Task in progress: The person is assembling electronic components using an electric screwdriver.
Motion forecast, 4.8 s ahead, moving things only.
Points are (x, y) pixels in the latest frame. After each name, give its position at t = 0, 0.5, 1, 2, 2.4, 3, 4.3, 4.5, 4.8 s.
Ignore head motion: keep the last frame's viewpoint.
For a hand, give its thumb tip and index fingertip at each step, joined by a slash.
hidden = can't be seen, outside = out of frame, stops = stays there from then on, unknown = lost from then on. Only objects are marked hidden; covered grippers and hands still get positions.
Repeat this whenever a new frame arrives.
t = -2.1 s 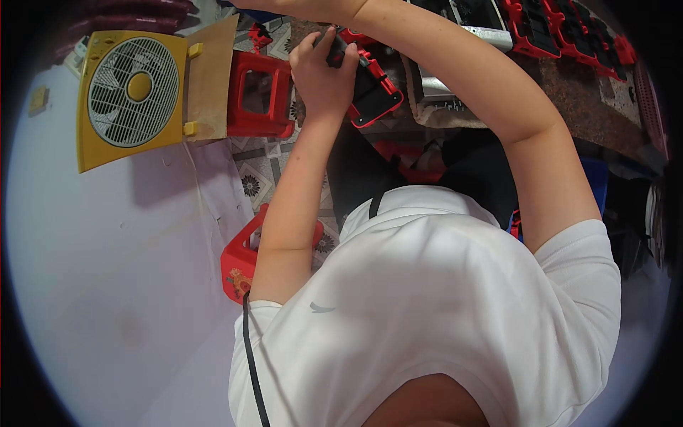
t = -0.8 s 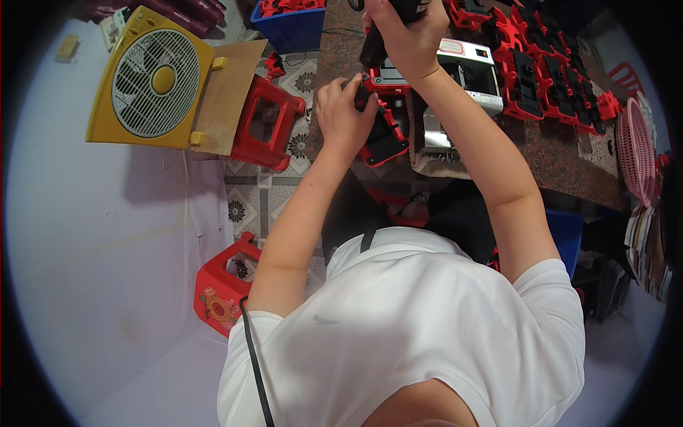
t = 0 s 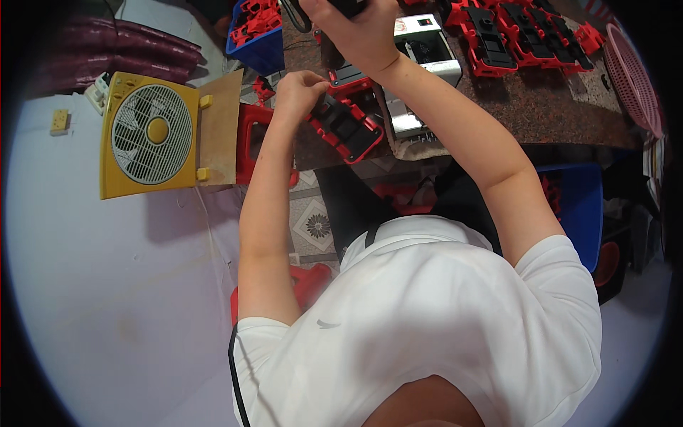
black electric screwdriver: (339, 9) (309, 14) (288, 31) (278, 33) outside outside (491, 77) (472, 83) (457, 68)
left hand: (328, 85)/(322, 83) (341, 104)/(310, 84) stops
right hand: outside (275, 12)/outside (253, 35)/(272, 13) (246, 35)/(267, 20) outside outside (488, 60)/(482, 29) (454, 85)/(465, 42) (438, 69)/(450, 31)

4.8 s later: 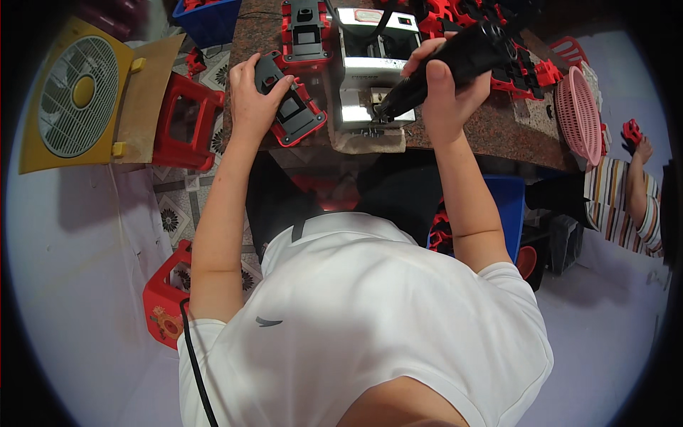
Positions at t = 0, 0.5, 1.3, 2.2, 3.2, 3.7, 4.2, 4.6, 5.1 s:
black electric screwdriver: (443, 70) (443, 87) (422, 44) outside (397, 73) (439, 51) (422, 49) (387, 37) (410, 44)
red and black plastic holder: (286, 100) (286, 100) (286, 101) (295, 100) (290, 99) (270, 101) (283, 101) (286, 101) (291, 102)
left hand: (291, 79)/(258, 54) (291, 77)/(257, 54) (291, 79)/(257, 55) (297, 80)/(262, 53) (294, 79)/(260, 55) (272, 84)/(245, 66) (284, 87)/(256, 72) (287, 88)/(258, 73) (290, 89)/(266, 75)
right hand: (427, 65)/(445, 35) (400, 100)/(437, 60) outside outside (371, 64)/(384, 53) (430, 22)/(433, 14) (389, 43)/(414, 24) outside (370, 49)/(396, 19)

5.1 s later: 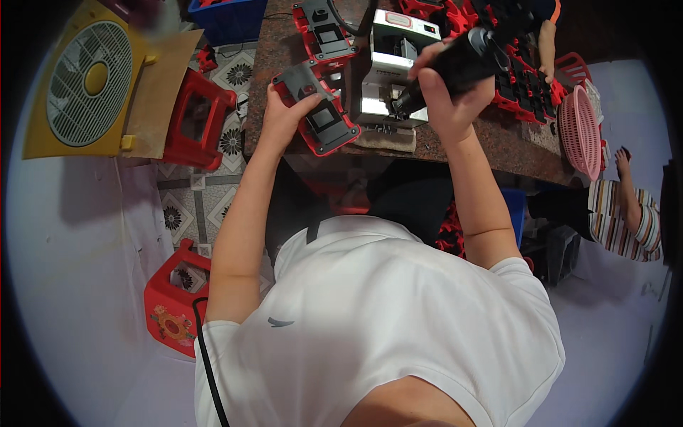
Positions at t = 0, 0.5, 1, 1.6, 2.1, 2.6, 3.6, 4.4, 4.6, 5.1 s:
black electric screwdriver: (448, 70) (421, 60) (299, 14) (256, 5) (476, 34) (478, 132) hidden (570, 110) (566, 106) (541, 121)
red and black plastic holder: (316, 109) (314, 109) (319, 107) (320, 115) (305, 113) (303, 91) (543, 175) (553, 155) stops
red and black plastic holder: (324, 30) (324, 30) (324, 30) (324, 30) (324, 30) (310, 25) (551, 121) stops
left hand: (317, 97)/(291, 80) (316, 96)/(292, 79) (322, 95)/(296, 76) (322, 95)/(291, 77) (310, 103)/(297, 67) (299, 82)/(305, 53) (543, 179)/(549, 161) (513, 55)/(513, 62) (434, 24)/(447, 13) (449, 33)/(453, 24)
right hand: (413, 71)/(438, 45) (417, 2)/(422, 5) outside (210, 26)/outside (502, 5)/outside (457, 134)/(475, 118) (433, 154)/(439, 123) (586, 96)/(574, 93) (581, 95)/(569, 86) (547, 107)/(542, 106)

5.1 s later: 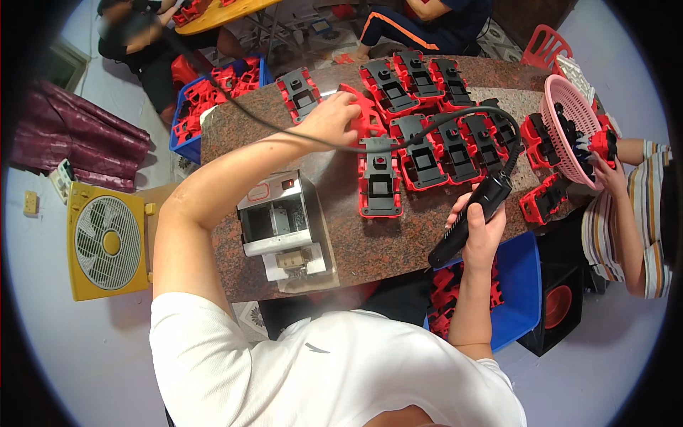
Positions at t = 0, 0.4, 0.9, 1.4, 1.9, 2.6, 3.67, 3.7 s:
black electric screwdriver: (470, 221) (461, 233) (454, 230) (450, 242) (444, 257) (423, 266) (511, 109) (506, 101)
red and black plastic holder: (300, 95) (300, 95) (305, 97) (305, 98) (311, 94) (180, 215) (235, 278) (235, 278)
red and black plastic holder: (363, 111) (344, 87) (348, 97) (343, 97) (348, 98) (197, 210) (232, 246) (232, 246)
left hand: (351, 132)/(354, 115) (351, 126)/(366, 114) (308, 129)/(312, 105) (340, 130)/(342, 109) (339, 129)/(344, 106) (203, 233)/(193, 211) (307, 163)/(303, 137) (325, 142)/(315, 115)
right hand: (473, 201)/(476, 189) (462, 217)/(467, 202) (448, 216)/(456, 201) (445, 226)/(453, 207) (436, 238)/(447, 226) (423, 241)/(429, 221) (485, 78)/(499, 80) (475, 72)/(489, 79)

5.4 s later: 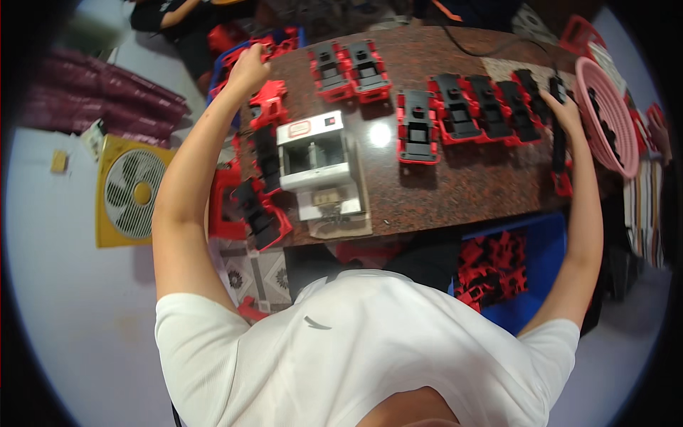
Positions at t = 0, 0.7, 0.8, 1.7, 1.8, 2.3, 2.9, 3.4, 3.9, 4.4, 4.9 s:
black electric screwdriver: (558, 126) (546, 119) (551, 125) (531, 104) (531, 107) (537, 164) (547, 157) (340, 218) (306, 218) (293, 214) (266, 218)
red and black plastic holder: (260, 213) (260, 213) (260, 213) (260, 213) (260, 213) (260, 213) (254, 220) (249, 225) (258, 228) (261, 233) (255, 238)
red and black plastic holder: (416, 127) (416, 127) (416, 127) (405, 135) (402, 137) (386, 195) (385, 206) (385, 206) hidden hidden hidden
red and black plastic holder: (269, 104) (267, 93) (281, 87) (279, 88) (279, 88) (279, 88) (279, 88) hidden hidden hidden hidden
left hand: (271, 59)/(269, 53) (278, 97)/(260, 98) (294, 88)/(268, 86) (401, 144)/(412, 92) (400, 148)/(406, 94) (395, 193)/(394, 131) (410, 157)/(404, 115) (253, 213)/(231, 194) (257, 218)/(248, 207) (259, 222)/(248, 211) (256, 225)/(234, 216)
right hand: (551, 96)/(555, 104) (530, 87)/(536, 92) (535, 90)/(541, 95) (510, 87)/(518, 88) (510, 92)/(515, 90) (516, 146)/(524, 139) (527, 129)/(539, 122) (354, 187)/(326, 170) (277, 221)/(287, 190) (270, 228)/(274, 184) (239, 217)/(255, 180)

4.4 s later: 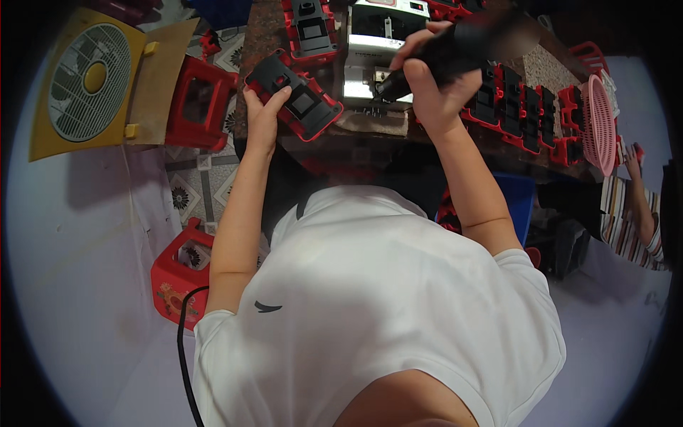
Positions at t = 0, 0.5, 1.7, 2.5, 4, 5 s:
black electric screwdriver: (440, 60) (416, 47) (436, 62) (448, 67) (384, 44) (351, 74)
left hand: (286, 87)/(267, 75) (285, 86)/(254, 72) (266, 80)/(236, 71) (286, 80)/(273, 69) (293, 85)/(274, 70) (291, 84)/(272, 69)
right hand: (397, 63)/(422, 22) (390, 26)/(408, 6) (411, 65)/(430, 26) (417, 62)/(450, 26) (335, 63)/(366, 11) (332, 88)/(407, 2)

